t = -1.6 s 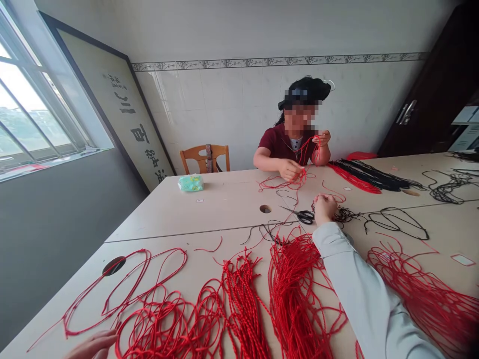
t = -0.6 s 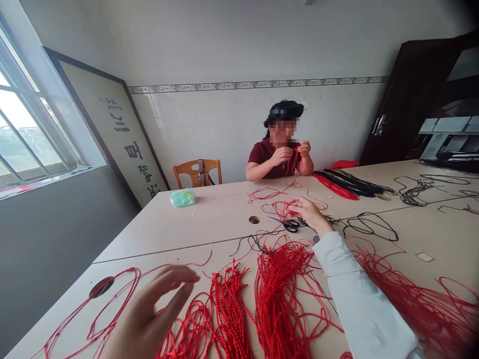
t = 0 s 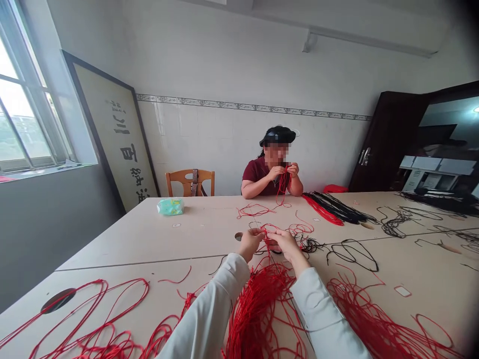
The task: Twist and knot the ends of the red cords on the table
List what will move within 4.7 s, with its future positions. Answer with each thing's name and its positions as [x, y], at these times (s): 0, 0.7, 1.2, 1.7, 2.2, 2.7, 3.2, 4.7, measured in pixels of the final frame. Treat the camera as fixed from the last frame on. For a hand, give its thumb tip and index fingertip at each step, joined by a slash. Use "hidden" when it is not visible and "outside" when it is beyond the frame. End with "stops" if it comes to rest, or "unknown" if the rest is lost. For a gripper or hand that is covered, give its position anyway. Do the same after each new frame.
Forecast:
red knotted cord necklace: [266, 235] [261, 225] [259, 227] [257, 242] [257, 242] [259, 244] [255, 242] [259, 247]
left hand: [267, 231]/[266, 230] [246, 225]/[247, 226] [242, 227]/[245, 228] [252, 236]/[254, 237] [253, 236]/[256, 237] [259, 241]/[261, 242] unknown
right hand: [265, 231]/[264, 231] [285, 211]/[286, 215] [308, 195]/[309, 196] [259, 238]/[258, 234] [260, 237]/[262, 242] [260, 239]/[259, 239] [263, 244]/[258, 241] [260, 240]/[258, 245]

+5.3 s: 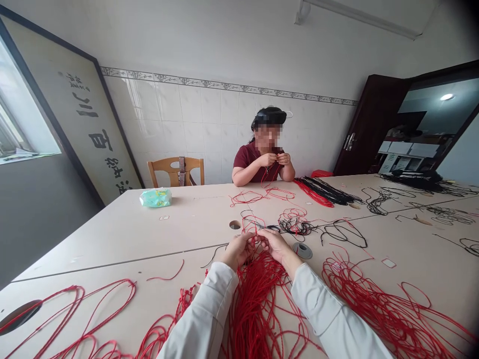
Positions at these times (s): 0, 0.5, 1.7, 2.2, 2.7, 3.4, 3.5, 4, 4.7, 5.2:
red knotted cord necklace: [255, 236] [255, 235] [257, 234] [256, 234] [256, 225] [259, 232] [258, 233] [260, 233] [256, 230] [256, 231]
right hand: [256, 229]/[253, 231] [257, 229]/[254, 232] [257, 229]/[255, 230] [257, 228]/[257, 234] [261, 229]/[268, 235] [262, 227]/[260, 228] [260, 229]/[259, 230] [279, 225]/[281, 228] [247, 219]/[245, 213] [251, 226]/[252, 227]

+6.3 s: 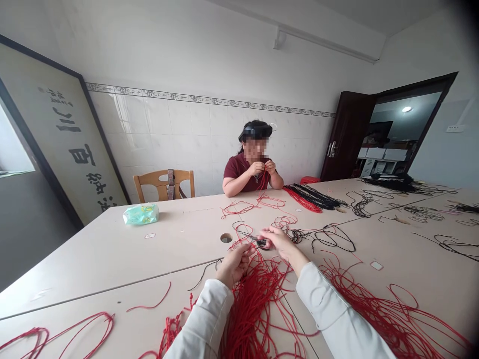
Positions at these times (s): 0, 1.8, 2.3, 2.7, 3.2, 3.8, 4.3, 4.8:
red knotted cord necklace: [253, 246] hidden outside outside outside outside outside outside
left hand: [249, 241]/[253, 244] [63, 247]/[100, 232] unknown

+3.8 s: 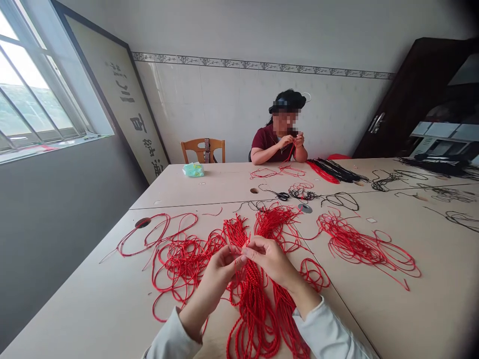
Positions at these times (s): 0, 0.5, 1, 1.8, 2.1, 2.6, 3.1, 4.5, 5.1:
red knotted cord necklace: [243, 253] [218, 234] [234, 245] [243, 254] [239, 255] [238, 249] [244, 245] [237, 255] [240, 254]
left hand: [248, 256]/[245, 258] [180, 226]/[179, 225] unknown
right hand: [242, 250]/[244, 256] [260, 231]/[260, 238] [255, 239]/[250, 246] [245, 252]/[242, 249] [241, 254]/[240, 256] [248, 244]/[249, 253] [256, 238]/[251, 232] [242, 253]/[242, 261] [246, 246]/[247, 253]

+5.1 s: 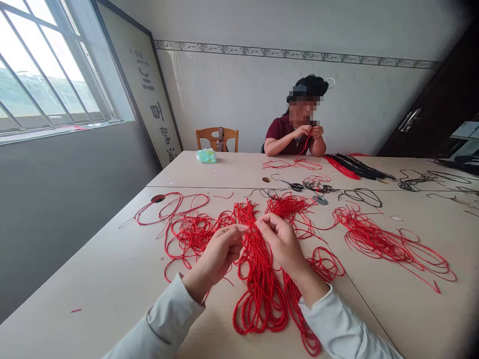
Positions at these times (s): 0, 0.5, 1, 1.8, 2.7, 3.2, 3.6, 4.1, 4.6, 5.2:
red knotted cord necklace: [251, 227] [246, 220] [228, 239] [226, 217] [247, 236] [250, 237] [252, 241] [252, 245] [252, 240] [251, 237]
left hand: [247, 228]/[244, 234] [241, 220]/[239, 228] [229, 214]/[231, 219] [225, 214]/[225, 222] [247, 232]/[245, 240] [253, 240]/[249, 247] [255, 243]/[250, 253] [254, 244]/[249, 254] [253, 240]/[250, 244] [253, 239]/[252, 243]
right hand: [258, 220]/[258, 228] [257, 226]/[256, 224] [234, 246]/[234, 255] unknown

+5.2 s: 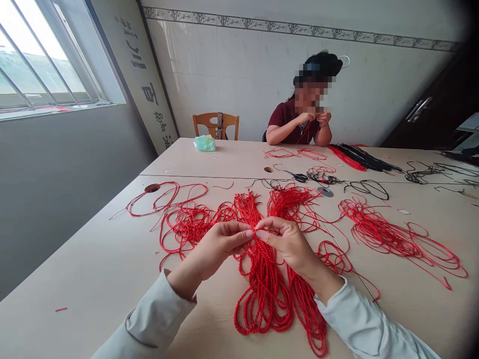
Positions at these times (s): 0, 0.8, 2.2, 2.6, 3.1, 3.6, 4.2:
left hand: [257, 235]/[255, 238] [259, 230]/[254, 237] [254, 226]/[257, 225] [259, 235]/[258, 227] [258, 234]/[258, 232] [252, 225]/[249, 229] [251, 223]/[244, 230]
right hand: [255, 233]/[254, 233] [256, 230]/[256, 232] [261, 226]/[260, 228] [263, 224]/[261, 227] [263, 225]/[262, 227] [258, 227]/[256, 228] [261, 229]/[254, 219]

